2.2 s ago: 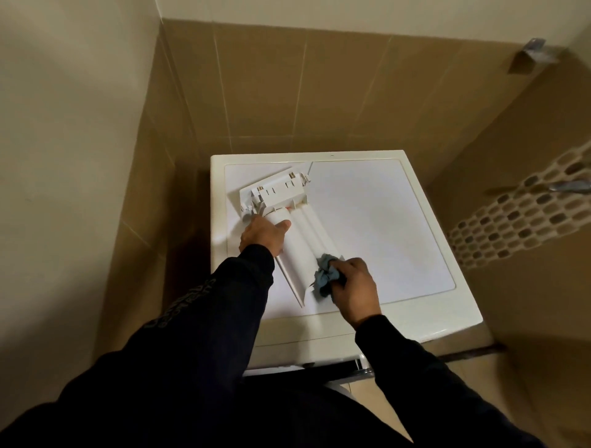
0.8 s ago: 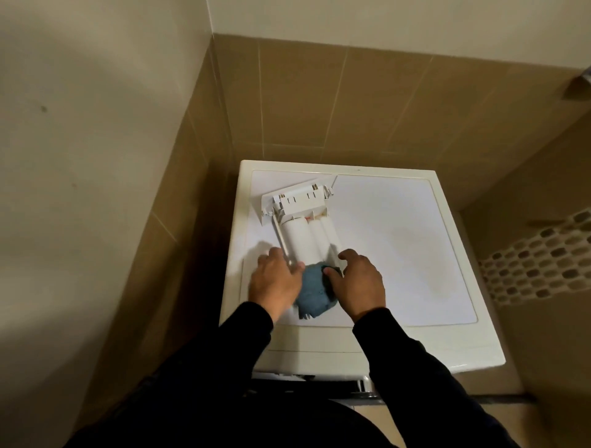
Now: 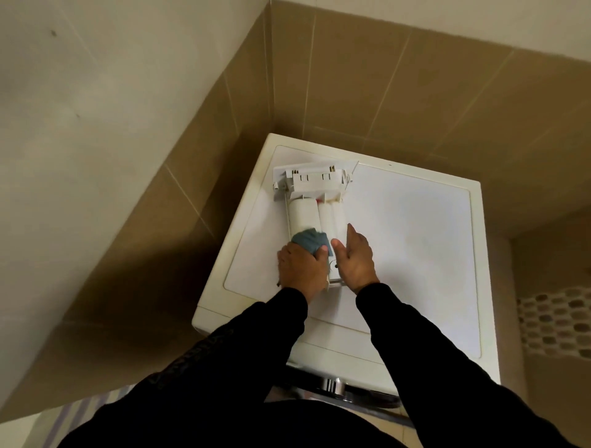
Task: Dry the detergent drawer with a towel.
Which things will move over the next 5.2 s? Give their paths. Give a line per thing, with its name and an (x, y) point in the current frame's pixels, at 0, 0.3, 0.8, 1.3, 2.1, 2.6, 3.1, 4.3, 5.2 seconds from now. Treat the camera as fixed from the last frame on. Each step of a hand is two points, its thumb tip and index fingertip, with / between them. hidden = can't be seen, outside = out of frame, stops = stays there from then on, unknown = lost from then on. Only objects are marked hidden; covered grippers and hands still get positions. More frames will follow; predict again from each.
white detergent drawer: (314, 220) (318, 223) (317, 219) (313, 232) (322, 254) (313, 252) (315, 245) (328, 240) (328, 245)
blue towel: (310, 243) (304, 210) (300, 218) (312, 275) (313, 214) (318, 201) (318, 200) (348, 191) (327, 205)
left hand: (322, 243)/(303, 247) (314, 208)/(297, 214) (310, 218)/(297, 221) (322, 279)/(309, 275) (286, 182)/(296, 194) (292, 187)/(290, 176) (291, 189)/(287, 173) (286, 187)/(287, 183) (287, 190)/(286, 188)
right hand: (332, 235)/(343, 229) (334, 238)/(349, 225) (330, 237)/(345, 224) (335, 249)/(350, 234) (313, 207)/(309, 202) (314, 209)/(318, 201) (314, 209)/(311, 193) (360, 183)/(361, 184) (329, 218)/(335, 194)

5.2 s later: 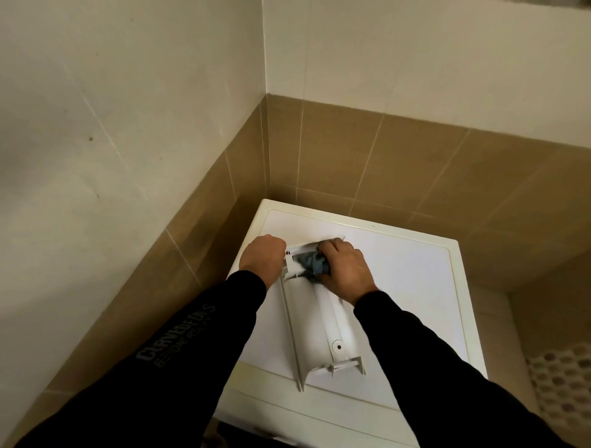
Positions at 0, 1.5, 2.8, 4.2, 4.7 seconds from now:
white detergent drawer: (316, 305) (309, 306) (318, 306) (334, 235) (334, 241)
blue towel: (314, 265) (284, 271) (380, 297) (347, 286) (418, 213)
left hand: (277, 252)/(276, 250) (278, 269)/(274, 271) (307, 243)/(298, 244) (318, 195)/(322, 213) (314, 198)/(326, 222)
right hand: (316, 278)/(321, 256) (299, 270)/(290, 239) (371, 287)/(378, 281) (328, 298)/(343, 285) (425, 199)/(420, 186)

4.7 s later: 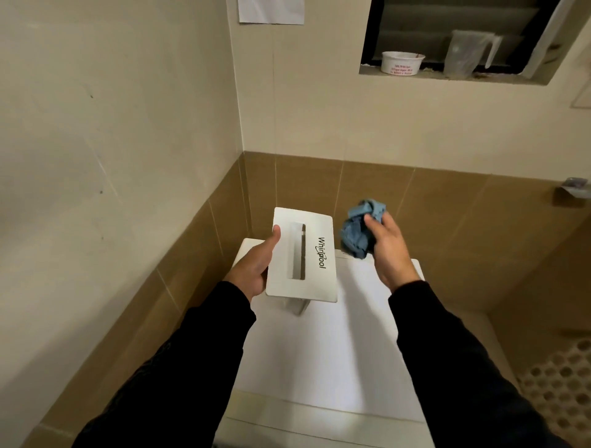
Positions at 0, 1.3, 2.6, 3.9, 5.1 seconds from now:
white detergent drawer: (301, 259) (305, 270) (317, 260) (307, 287) (315, 275)
blue towel: (361, 229) (313, 240) (301, 288) (295, 234) (337, 231)
left hand: (282, 225)/(294, 244) (282, 228)/(293, 252) (292, 228)/(315, 253) (289, 236)/(310, 251) (287, 238)/(308, 256)
right hand: (365, 218)/(359, 209) (317, 236)/(315, 216) (282, 296)/(289, 261) (293, 233)/(295, 223) (339, 237)/(344, 224)

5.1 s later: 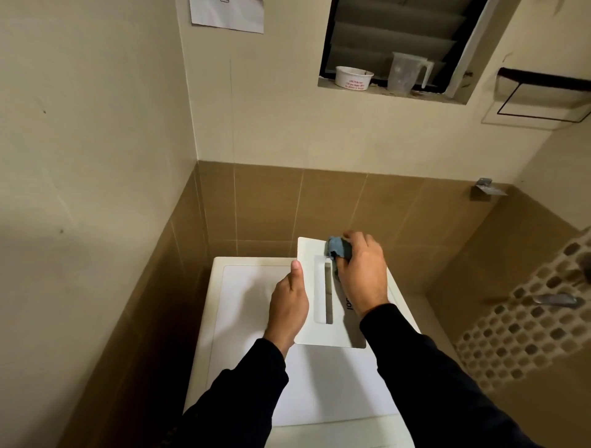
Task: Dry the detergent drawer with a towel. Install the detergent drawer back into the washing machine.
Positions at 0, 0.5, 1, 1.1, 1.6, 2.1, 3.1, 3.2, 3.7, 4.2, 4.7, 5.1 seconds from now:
white detergent drawer: (326, 296) (325, 302) (319, 296) (319, 297) (321, 282) (334, 277) (317, 289) (326, 273) (342, 284) (352, 344) (305, 369) outside
blue towel: (339, 248) (324, 270) (327, 303) (327, 313) (326, 306) (343, 324) (343, 281) (311, 293) (426, 326) (416, 376) (336, 444) outside
left hand: (294, 261)/(314, 276) (295, 260)/(310, 286) (309, 272)/(312, 270) (310, 272)/(309, 265) (301, 263)/(307, 266) (304, 260)/(314, 270) (285, 267)/(305, 274) (292, 265)/(311, 274) (314, 268)/(324, 268) (329, 332)/(311, 327) (297, 415)/(288, 423) outside
right hand: (341, 254)/(344, 240) (315, 290)/(321, 271) (317, 328)/(323, 326) (325, 333)/(329, 337) (328, 301)/(326, 308) (357, 321)/(326, 323) (349, 294)/(350, 281) (313, 326)/(314, 305) (434, 317)/(419, 312) (389, 376)/(392, 356) outside outside

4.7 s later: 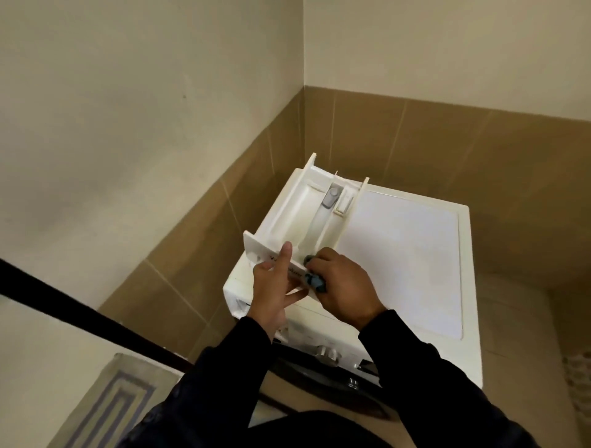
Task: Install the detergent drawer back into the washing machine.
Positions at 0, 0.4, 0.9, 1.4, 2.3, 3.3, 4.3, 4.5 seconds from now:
white detergent drawer: (309, 222) (197, 272) (147, 343) (168, 367) (185, 389) (218, 351) (235, 325) (224, 339)
blue towel: (315, 276) (253, 308) (287, 389) (307, 305) (303, 312) (307, 305) stops
left hand: (292, 244)/(291, 259) (218, 294)/(225, 295) (181, 357)/(183, 358) (187, 388)/(189, 392) (202, 413)/(202, 410) (222, 365)/(231, 366) (223, 318)/(256, 313) (223, 334)/(248, 331)
right hand: (311, 281)/(304, 273) (235, 318)/(241, 299) (287, 369)/(290, 365) (297, 307)/(303, 309) (299, 305)/(311, 300) (301, 306)/(311, 292) stops

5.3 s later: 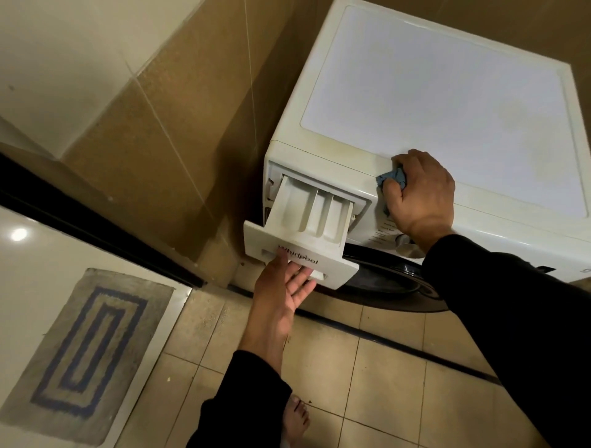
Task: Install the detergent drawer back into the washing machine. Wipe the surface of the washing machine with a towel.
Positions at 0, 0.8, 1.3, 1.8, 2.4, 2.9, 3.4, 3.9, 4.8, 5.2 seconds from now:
white detergent drawer: (307, 231) (321, 179) (321, 179) (321, 179) hidden hidden hidden hidden hidden hidden
blue towel: (391, 181) (391, 180) (313, 232) (376, 170) (419, 131) (475, 127) (524, 84) (437, 136) (347, 151) (332, 163)
left hand: (285, 249)/(293, 252) (298, 210)/(312, 225) (289, 191)/(328, 225) (363, 140)/(365, 144) (381, 89)/(404, 87) (451, 66)/(443, 34) (524, 20)/(419, 40) (456, 119)/(382, 102) (347, 167)/(294, 197) (325, 213)/(329, 203)
right hand: (393, 178)/(397, 167) (376, 177)/(396, 167) (329, 188)/(325, 181) (431, 92)/(379, 122) (449, 64)/(402, 119) (486, 38)/(457, 55) outside (470, 117)/(418, 92) (348, 109)/(338, 77) (320, 186)/(296, 153)

